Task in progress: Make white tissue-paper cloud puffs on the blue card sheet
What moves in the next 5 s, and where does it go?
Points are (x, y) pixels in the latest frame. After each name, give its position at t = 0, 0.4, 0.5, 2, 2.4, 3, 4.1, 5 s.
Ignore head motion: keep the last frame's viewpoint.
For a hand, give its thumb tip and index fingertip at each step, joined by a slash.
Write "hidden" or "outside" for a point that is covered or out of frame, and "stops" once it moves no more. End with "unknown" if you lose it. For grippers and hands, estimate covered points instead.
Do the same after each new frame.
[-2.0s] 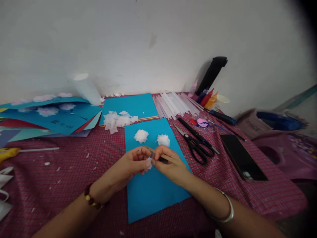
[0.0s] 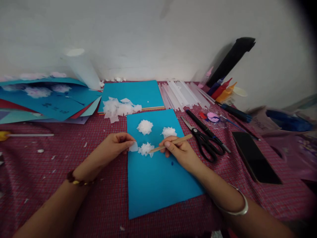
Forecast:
small white tissue square: (133, 147) (133, 147) (134, 147) (145, 170) (149, 154) (148, 152) hidden hidden
left hand: (136, 142)/(135, 145) (136, 142)/(135, 145) (136, 143)/(135, 145) (144, 162)/(145, 166) (143, 152)/(144, 157) (143, 145)/(144, 148) (117, 98)/(120, 99) (130, 134)/(129, 133)
right hand: (164, 142)/(160, 146) (162, 144)/(158, 148) (162, 145)/(157, 148) (164, 140)/(159, 143) (166, 137)/(162, 142) (163, 146)/(158, 152) (169, 136)/(165, 145) (167, 142)/(164, 146)

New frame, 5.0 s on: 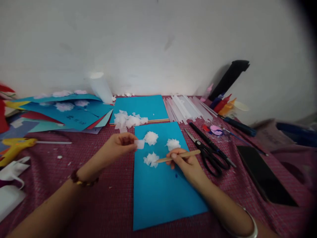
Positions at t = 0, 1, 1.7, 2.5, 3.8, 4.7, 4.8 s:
wooden craft stick: (178, 157) (178, 162) (177, 164) (166, 157) (177, 151) (175, 159) (175, 160)
small white tissue square: (140, 144) (147, 159) (146, 161) (154, 162) (136, 150) (135, 154) (136, 153)
left hand: (138, 144)/(137, 143) (146, 159)/(147, 163) (142, 160)/(145, 165) (149, 165)/(153, 168) (137, 151)/(134, 155) (136, 154)/(132, 156) (138, 154)/(133, 156)
right hand: (172, 153)/(169, 157) (175, 161)/(167, 161) (172, 163)/(164, 165) (157, 167)/(158, 168) (171, 156)/(169, 165) (168, 158)/(167, 161) (168, 158)/(166, 161)

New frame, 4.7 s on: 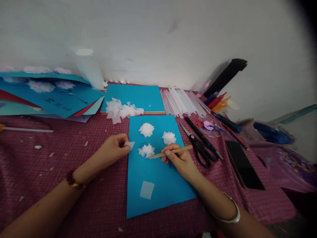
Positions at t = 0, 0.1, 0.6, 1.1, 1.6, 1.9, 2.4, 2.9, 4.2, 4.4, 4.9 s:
wooden craft stick: (171, 152) (171, 153) (172, 149) (174, 148) (169, 155) (169, 159) (176, 148) (175, 151) (173, 151) (174, 149) (175, 148)
small white tissue square: (129, 145) (131, 145) (138, 151) (147, 154) (146, 156) hidden hidden hidden hidden hidden hidden
small white tissue square: (147, 190) (147, 190) (147, 190) (147, 190) (147, 190) (147, 190) (147, 190) (147, 190) (138, 161) (142, 160) (151, 158)
left hand: (131, 146)/(126, 148) (133, 146)/(128, 148) (136, 150)/(137, 154) (142, 154)/(145, 148) (145, 152)/(145, 149) (142, 146)/(143, 149) (146, 183)/(144, 181) (140, 185)/(139, 189) (138, 158)/(137, 162) (141, 159)/(141, 163) (147, 155)/(147, 160)
right hand: (165, 151)/(163, 153) (165, 151)/(162, 153) (167, 149)/(163, 149) (170, 146)/(166, 147) (163, 155)/(158, 156) (161, 159)/(155, 159) (171, 144)/(167, 149) (169, 148)/(166, 153) (168, 150)/(165, 155) (169, 147)/(165, 151) (170, 145)/(166, 149)

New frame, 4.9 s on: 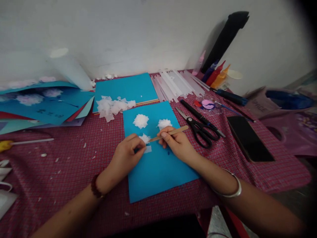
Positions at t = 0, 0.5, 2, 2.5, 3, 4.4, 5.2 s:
wooden craft stick: (168, 134) (167, 137) (169, 135) (171, 134) (173, 133) (170, 138) (171, 142)
small white tissue square: hidden hidden hidden hidden (90, 91) (114, 133) (133, 146)
left hand: (143, 146)/(143, 150) (143, 141)/(143, 144) (117, 129)/(119, 139) (97, 97)/(97, 93) (92, 90)/(93, 92) (116, 131)/(112, 135) (132, 143)/(133, 146)

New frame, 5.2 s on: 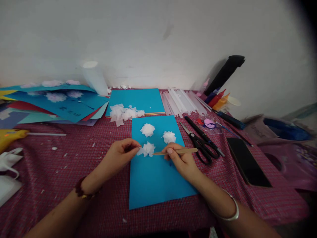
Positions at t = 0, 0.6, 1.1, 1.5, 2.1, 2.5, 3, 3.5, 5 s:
wooden craft stick: (175, 152) (171, 153) (175, 155) (168, 156) (173, 158) (171, 151) (170, 150) (173, 149) (172, 154)
small white tissue square: (140, 151) (146, 155) (149, 155) (149, 154) hidden hidden hidden hidden hidden
small white tissue square: hidden hidden hidden hidden hidden hidden hidden (125, 129) (147, 157)
left hand: (140, 149)/(140, 151) (144, 155)/(143, 158) (145, 153)/(145, 156) (145, 156)/(146, 147) (145, 157)/(145, 141) (119, 135)/(122, 135) (125, 110)/(124, 107) (127, 127)/(122, 127) (144, 153)/(143, 156)
right hand: (167, 148)/(163, 154) (163, 151)/(160, 157) (167, 152)/(162, 159) (160, 155)/(156, 159) (163, 155)/(157, 159) (164, 145)/(161, 155) (164, 144)/(160, 155) (165, 145)/(163, 153) (164, 150)/(161, 157)

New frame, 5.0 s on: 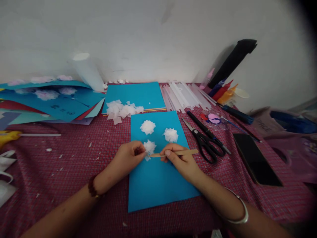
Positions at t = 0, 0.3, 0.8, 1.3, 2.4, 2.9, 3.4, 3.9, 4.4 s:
wooden craft stick: (174, 154) (171, 155) (171, 161) (176, 145) (174, 150) (176, 148) (174, 150) (177, 147) (171, 157)
small white tissue square: hidden hidden hidden hidden hidden hidden hidden (122, 97) (130, 145)
left hand: (144, 152)/(143, 156) (144, 152)/(143, 154) (140, 159)/(138, 158) (142, 150)/(138, 158) (122, 100)/(129, 100) (125, 94)/(127, 97) (133, 107)/(135, 106) (123, 100)/(120, 101) (132, 145)/(130, 147)
right hand: (165, 150)/(163, 157) (163, 152)/(160, 160) (161, 158)/(156, 162) (172, 141)/(168, 148) (168, 144)/(164, 154) (167, 143)/(164, 153) (165, 145)/(164, 155) (169, 143)/(166, 150) (164, 154)/(161, 162)

